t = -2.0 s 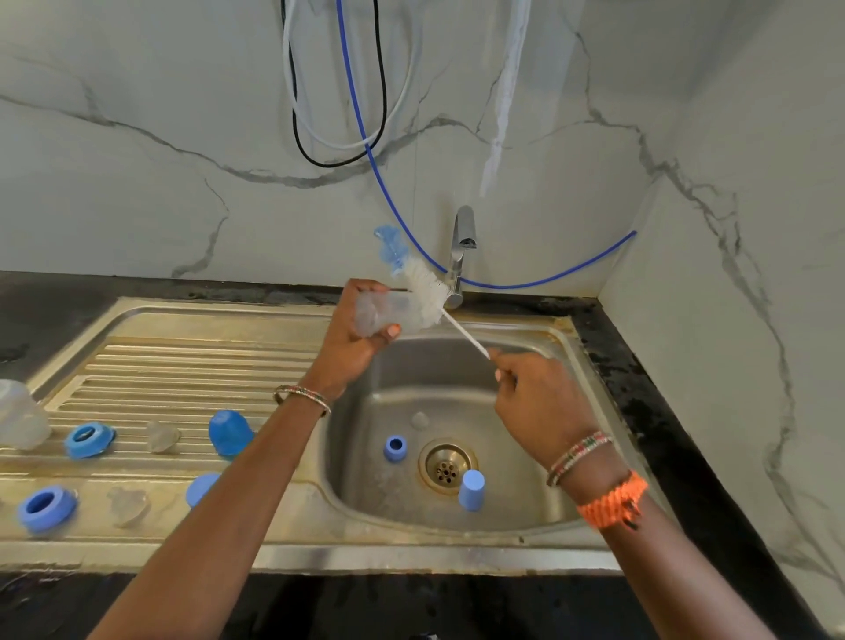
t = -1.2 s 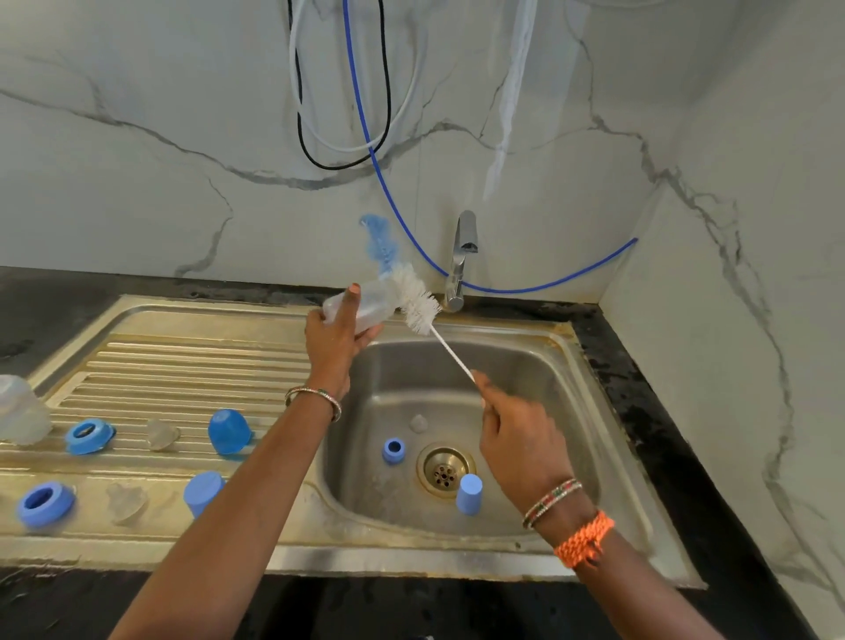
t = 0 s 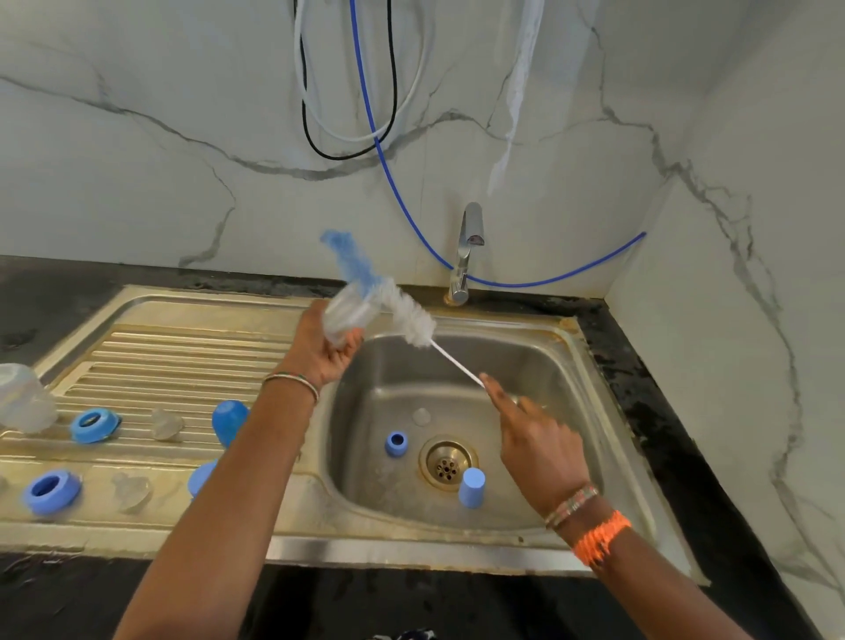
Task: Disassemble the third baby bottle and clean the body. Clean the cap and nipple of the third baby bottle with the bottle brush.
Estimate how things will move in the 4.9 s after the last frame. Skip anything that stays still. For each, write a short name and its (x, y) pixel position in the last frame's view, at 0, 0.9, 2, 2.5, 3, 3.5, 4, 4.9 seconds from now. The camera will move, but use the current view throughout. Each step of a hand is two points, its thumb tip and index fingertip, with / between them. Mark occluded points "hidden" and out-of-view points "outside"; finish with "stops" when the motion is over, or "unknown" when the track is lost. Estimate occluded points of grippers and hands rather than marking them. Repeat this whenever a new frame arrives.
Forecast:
blue and white bottle brush: (417, 329) (435, 350) (430, 344) (433, 321) (455, 266) (441, 335) (472, 330) (451, 336)
small clear baby bottle body: (351, 311) (360, 316) (391, 349) (388, 337) (408, 377) (487, 496) (487, 496) (401, 443)
left hand: (335, 301)/(355, 317) (347, 315)/(368, 328) (378, 324)/(393, 351) (387, 322)/(373, 329) (390, 367)/(413, 379) (437, 456)/(430, 425) (514, 469)/(504, 416) (402, 477)/(400, 457)
right hand: (509, 439)/(488, 374) (496, 436)/(476, 415) (478, 426)/(455, 409) (496, 402)/(479, 381) (432, 361)/(443, 362) (448, 415)/(454, 412) (515, 392)/(514, 388) (495, 387)/(490, 390)

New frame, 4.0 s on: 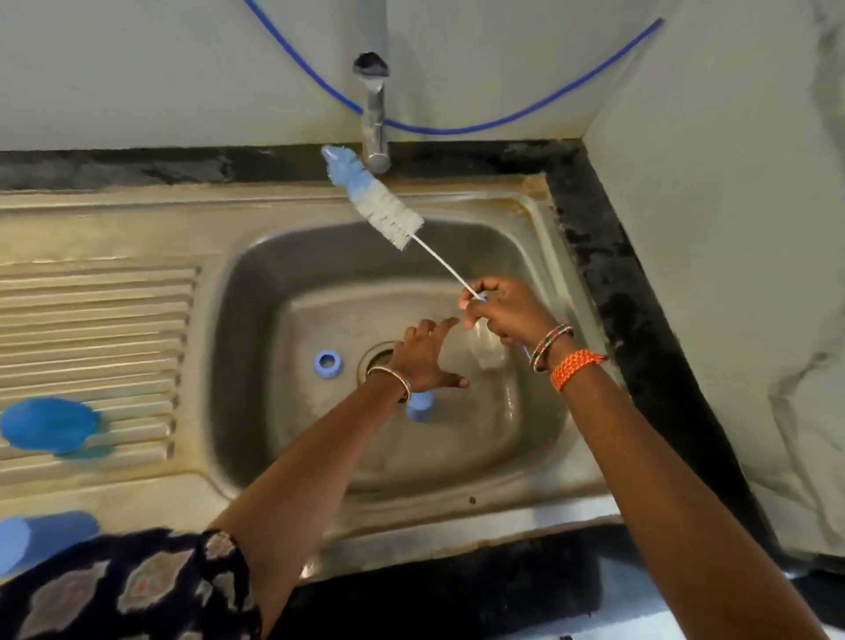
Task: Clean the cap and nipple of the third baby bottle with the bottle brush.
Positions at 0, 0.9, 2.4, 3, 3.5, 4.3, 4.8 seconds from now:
blue and white bottle brush: (399, 224) (371, 235) (403, 315) (404, 365) (392, 303) (301, 239) (294, 292)
small clear baby bottle body: (485, 343) (319, 400) (290, 466) stops
small blue screw ring: (327, 363) (327, 363) (317, 295) (286, 309) (259, 259) (189, 195) (167, 201)
left hand: (468, 384)/(454, 319) (333, 421)/(329, 395) (299, 284)/(324, 288) (281, 296)/(298, 303) (247, 246)/(271, 254) (164, 176)/(209, 188) (130, 186)/(187, 190)
right hand: (464, 308)/(462, 304) (438, 302)/(432, 306) (541, 381)/(530, 370) (623, 385)/(578, 368) (584, 352)/(569, 350) (539, 318)/(550, 273) (517, 348)/(507, 399)

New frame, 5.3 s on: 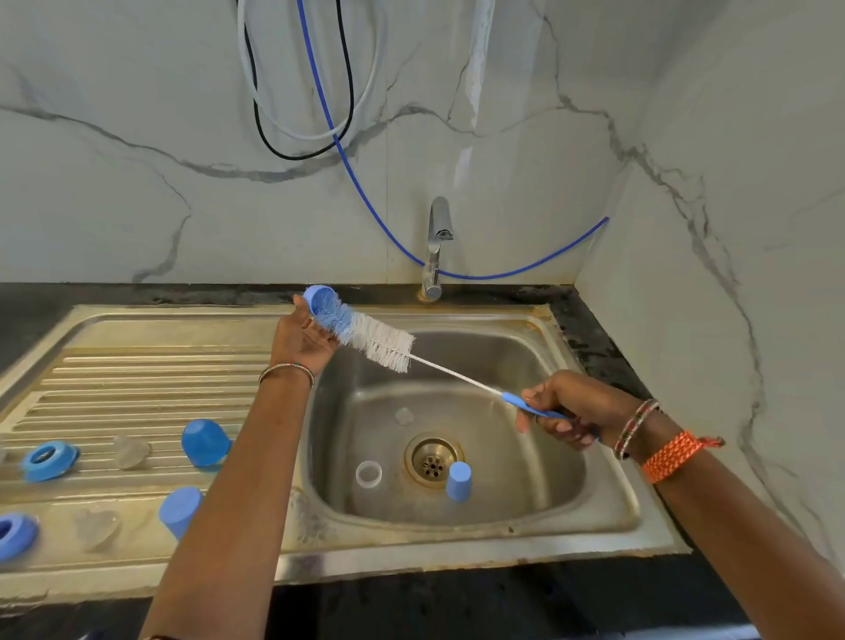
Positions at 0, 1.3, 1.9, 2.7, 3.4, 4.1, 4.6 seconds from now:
blue and white bottle brush: (393, 348) (402, 342) (397, 327) (401, 333) (394, 322) (387, 327) (394, 323)
small blue screw ring: (319, 301) (315, 304) (315, 306) (289, 302) (312, 304) stops
left hand: (306, 295)/(327, 299) (312, 284)/(325, 283) (304, 284)/(330, 294) (274, 283)/(292, 286) (296, 287)/(325, 287) (313, 284)/(330, 295) (311, 286)/(330, 290)
right hand: (525, 384)/(519, 415) (529, 384)/(513, 399) (563, 359)/(529, 344) (526, 382)/(513, 368) (545, 372)/(525, 356) (528, 378)/(515, 370) (545, 374)/(523, 350)

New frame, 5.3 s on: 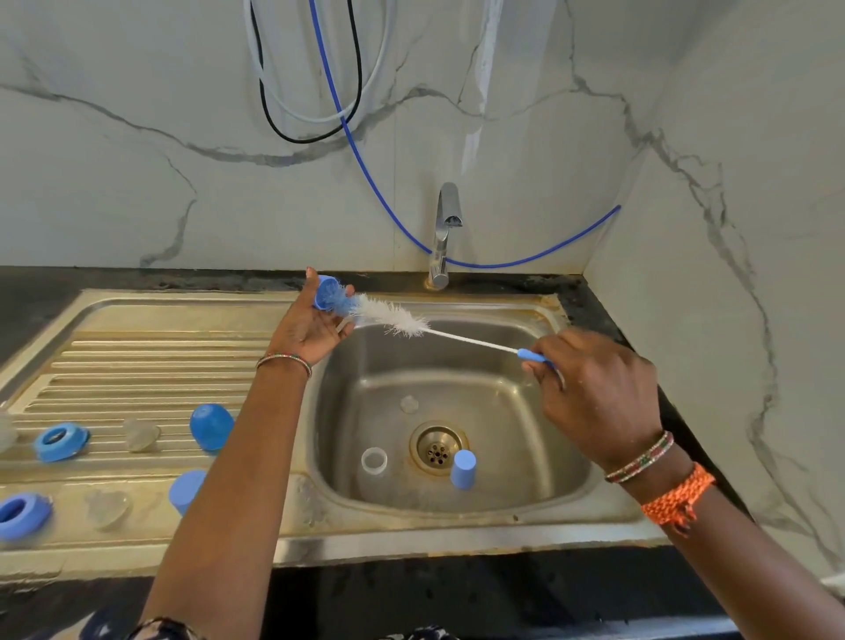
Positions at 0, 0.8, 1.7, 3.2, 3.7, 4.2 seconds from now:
blue and white bottle brush: (407, 323) (401, 322) (402, 328) (402, 309) (412, 324) (377, 277)
small blue screw ring: (327, 294) (320, 280) (316, 289) (394, 431) stops
clear silicone nipple: (409, 404) (409, 404) (409, 404) (409, 404) (428, 373) (374, 308)
left hand: (317, 272)/(340, 284) (304, 262)/(343, 268) (312, 266)/(334, 277) (411, 425)/(399, 396) (423, 366)/(423, 372) (367, 302)/(387, 301)
right hand: (528, 369)/(544, 371) (512, 382)/(512, 422) (510, 396)/(521, 386) (470, 348)/(474, 360) (494, 356)/(488, 352) (457, 314)/(453, 310)

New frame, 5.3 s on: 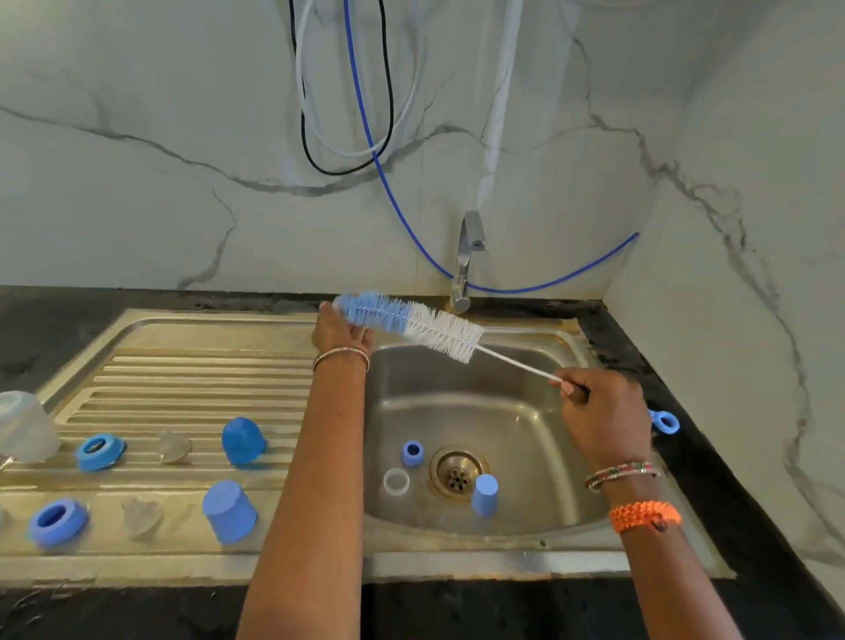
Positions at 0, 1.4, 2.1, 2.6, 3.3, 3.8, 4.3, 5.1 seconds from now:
blue and white bottle brush: (459, 339) (421, 349) (410, 334) (424, 355) (425, 348) (414, 350) (420, 371) (411, 365)
clear silicone nipple: (342, 311) (336, 324) (324, 324) (332, 331) (333, 326) (323, 322) (340, 343) (326, 336)
left hand: (338, 302)/(354, 301) (335, 313)/(353, 312) (337, 314)/(343, 310) (334, 321)/(342, 314) (340, 313)/(350, 304) (317, 309)/(344, 300) (328, 318)/(354, 328) (314, 317)/(344, 319)
right hand: (567, 387)/(547, 377) (562, 387)/(554, 384) (535, 375)/(528, 364) (525, 379)/(532, 405) (528, 389)/(525, 417) (533, 388)/(531, 390) (530, 404)/(537, 427) (519, 399)/(532, 409)

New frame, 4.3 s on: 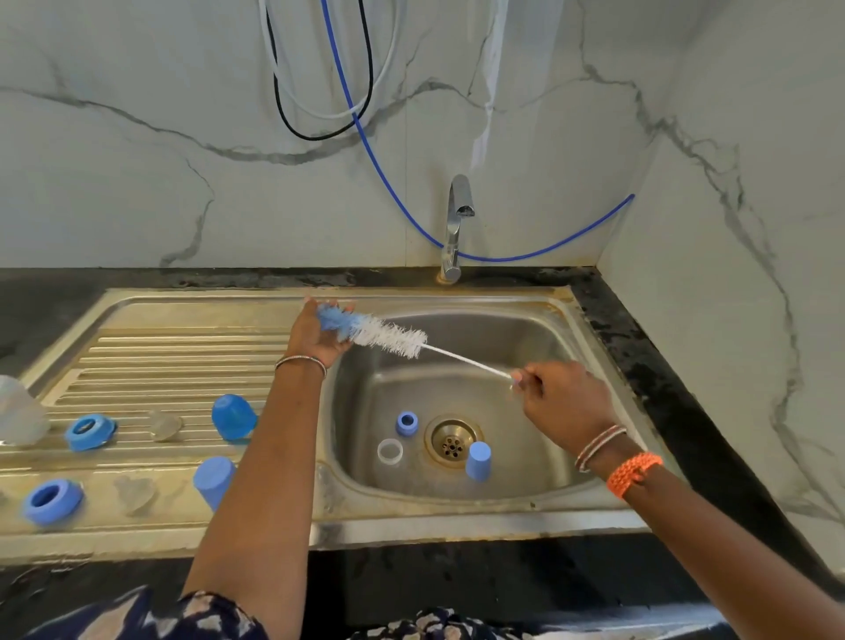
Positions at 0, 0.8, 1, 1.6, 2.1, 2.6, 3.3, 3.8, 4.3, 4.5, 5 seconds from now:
blue and white bottle brush: (408, 343) (398, 338) (392, 329) (411, 333) (430, 367) (458, 305) (418, 297) (455, 316) (450, 282) (439, 275) (431, 321)
clear silicone nipple: (326, 318) (312, 311) (313, 307) (319, 308) (346, 315) (390, 355) (405, 378) (392, 394) stops
small blue bottle cap: (478, 461) (478, 461) (478, 461) (478, 461) (478, 461) (478, 461) (478, 461) (480, 457) (428, 326) (376, 294) (312, 268)
left hand: (313, 292)/(340, 302) (299, 292)/(330, 293) (304, 286)/(329, 293) (306, 293)/(336, 293) (334, 300)/(358, 302) (390, 352)/(393, 348) (408, 389)/(408, 375) (487, 477)/(484, 443) (415, 315)/(435, 335) (362, 277)/(382, 287) (291, 246)/(320, 264)
right hand: (519, 374)/(526, 395) (507, 368)/(521, 378) (501, 389)/(516, 409) (518, 381)/(524, 403) (539, 426)/(554, 439) (534, 351)/(552, 379) (480, 337)/(498, 358) (519, 360)/(522, 392) (513, 362)/(508, 374) (513, 366)/(505, 371) (517, 396)/(510, 404)

